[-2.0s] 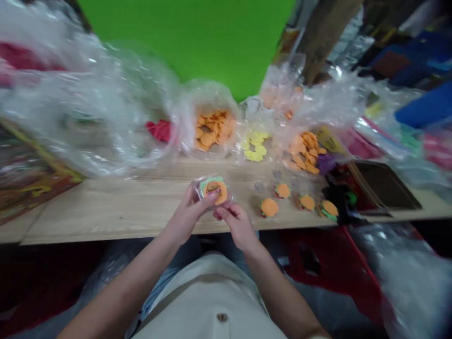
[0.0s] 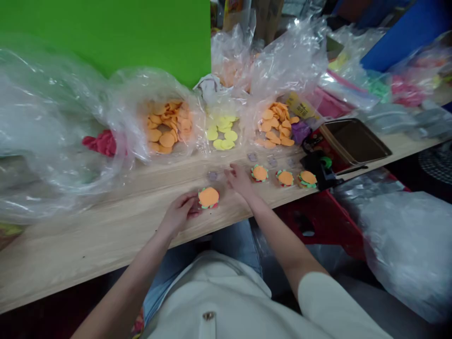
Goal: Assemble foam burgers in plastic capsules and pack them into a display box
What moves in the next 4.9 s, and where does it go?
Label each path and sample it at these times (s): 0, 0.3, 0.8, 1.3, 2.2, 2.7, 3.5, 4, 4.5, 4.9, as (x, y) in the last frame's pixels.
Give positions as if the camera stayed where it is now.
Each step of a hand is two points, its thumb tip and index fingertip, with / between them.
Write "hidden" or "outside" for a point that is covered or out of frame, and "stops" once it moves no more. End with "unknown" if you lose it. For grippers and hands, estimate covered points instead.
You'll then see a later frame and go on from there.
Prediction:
foam burger in clear capsule: (208, 197) (206, 199) (206, 203) (202, 273) (197, 242) (193, 214) (188, 292) (190, 281) (196, 278) (194, 283)
left hand: (195, 201)/(198, 197) (197, 201)/(200, 198) (198, 202)/(199, 199) (193, 266)/(201, 259) (201, 246)/(197, 223) (196, 216)/(188, 200) (186, 269)/(190, 267) (190, 258)/(193, 257) (187, 270)/(189, 267) (187, 271)/(190, 268)
right hand: (226, 173)/(226, 167) (221, 185)/(212, 175) (218, 200)/(214, 191) (190, 240)/(201, 251) (212, 211)/(212, 225) (213, 189)/(211, 204) (198, 250)/(201, 265) (197, 246)/(201, 258) (205, 249)/(214, 261) (205, 261)/(215, 269)

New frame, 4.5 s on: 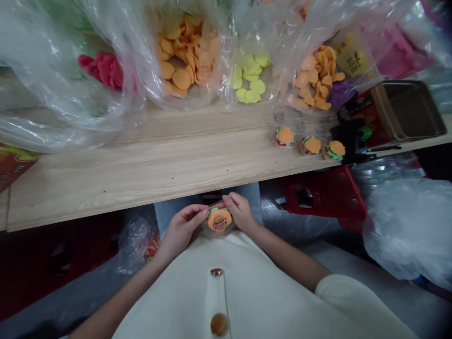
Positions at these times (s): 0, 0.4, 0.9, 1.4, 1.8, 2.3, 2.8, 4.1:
foam burger in clear capsule: (219, 219) (218, 222) (222, 217) (217, 219) (215, 212) (212, 195) (216, 208) (212, 192)
left hand: (208, 213)/(207, 211) (208, 213)/(209, 212) (211, 210)/(213, 201) (207, 206)/(208, 203) (203, 203)/(204, 200) (208, 178)/(209, 179) (216, 186)/(213, 186) (201, 173)/(207, 174)
right hand: (224, 198)/(230, 210) (225, 208)/(232, 215) (235, 201)/(239, 212) (213, 195)/(222, 207) (221, 188)/(224, 202) (208, 168)/(217, 181) (214, 188)/(215, 196) (228, 165)/(231, 182)

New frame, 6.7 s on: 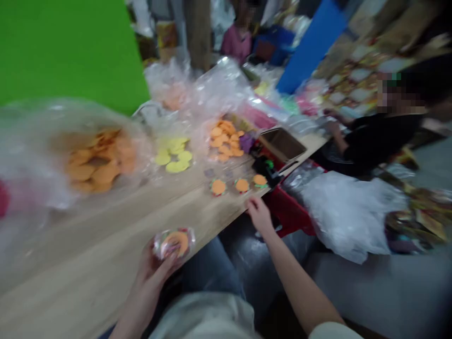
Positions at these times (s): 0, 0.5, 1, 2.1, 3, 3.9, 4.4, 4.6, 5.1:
foam burger in clear capsule: (174, 244) (179, 232) (183, 223) (113, 255) hidden hidden hidden hidden hidden
foam burger in clear capsule: (218, 186) (218, 186) (218, 186) (218, 186) (218, 186) (218, 186) (214, 188) (186, 221) (167, 234)
right hand: (247, 202)/(247, 205) (281, 172)/(283, 172) (285, 182)/(285, 186) (174, 256)/(175, 251) unknown

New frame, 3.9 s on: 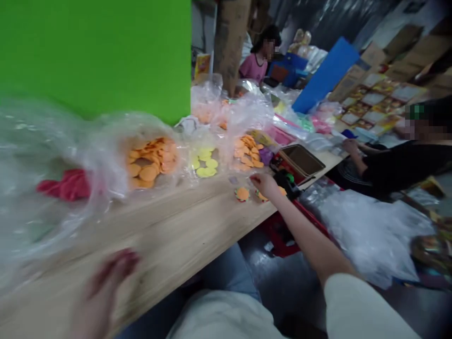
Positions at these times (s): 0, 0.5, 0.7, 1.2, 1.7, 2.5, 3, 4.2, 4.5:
foam burger in clear capsule: (242, 194) (237, 195) (215, 222) (201, 232) (207, 250) (207, 261) (196, 237) (197, 242) (201, 247)
left hand: (166, 243)/(168, 242) (231, 198)/(231, 201) (210, 220)/(205, 225) (193, 229)/(191, 236) (199, 242)/(197, 244) (212, 272)/(204, 249) (205, 244)/(185, 231) (176, 243)/(183, 233) (184, 238)/(186, 234)
right hand: (249, 183)/(246, 184) (250, 176)/(247, 180) (236, 193)/(233, 198) (219, 255)/(208, 242) (193, 222)/(201, 231) (211, 232)/(214, 248) (214, 223)/(209, 235) (206, 263)/(203, 271) (208, 267)/(204, 273)

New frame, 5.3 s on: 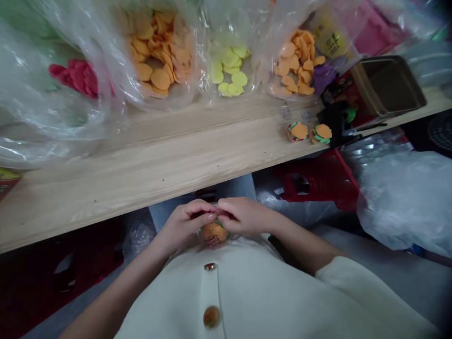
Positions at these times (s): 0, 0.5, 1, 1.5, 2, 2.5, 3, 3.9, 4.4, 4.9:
foam burger in clear capsule: (213, 233) (226, 195) (236, 144) (236, 145) (241, 140) (212, 140) (196, 136) outside hidden hidden
left hand: (213, 220)/(217, 216) (224, 198)/(224, 182) (237, 146)/(234, 141) (236, 148)/(233, 142) (236, 136)/(236, 134) (205, 137)/(206, 131) (193, 135)/(190, 127) unknown
right hand: (220, 221)/(226, 224) (243, 187)/(242, 196) (364, 125)/(365, 128) (369, 136)/(364, 140) (317, 152)/(312, 155) (225, 161)/(238, 135) (226, 167)/(230, 157) unknown

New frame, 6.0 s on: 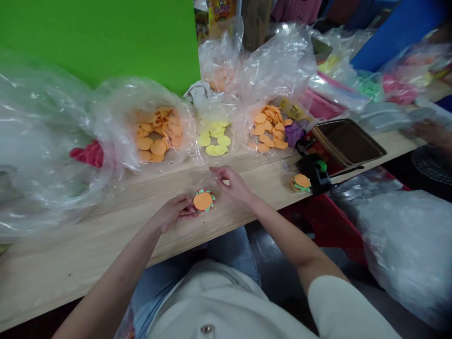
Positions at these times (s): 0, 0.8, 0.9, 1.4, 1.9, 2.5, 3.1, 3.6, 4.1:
foam burger in clear capsule: (203, 201) (208, 207) (208, 206) (204, 203) (201, 196) (201, 226) (200, 284) (195, 290) (193, 300)
left hand: (195, 200)/(193, 205) (195, 203)/(198, 200) (193, 204)/(197, 200) (203, 207)/(198, 192) (203, 203)/(190, 187) (179, 231)/(182, 228) (189, 272)/(192, 270) (178, 281)/(180, 281) (184, 292)/(190, 289)
right hand: (219, 182)/(213, 172) (200, 183)/(208, 195) (200, 182)/(208, 195) (214, 181)/(215, 196) (222, 188)/(213, 196) (214, 206)/(216, 219) (199, 255)/(206, 265) (201, 273)/(207, 282) (196, 292)/(208, 292)

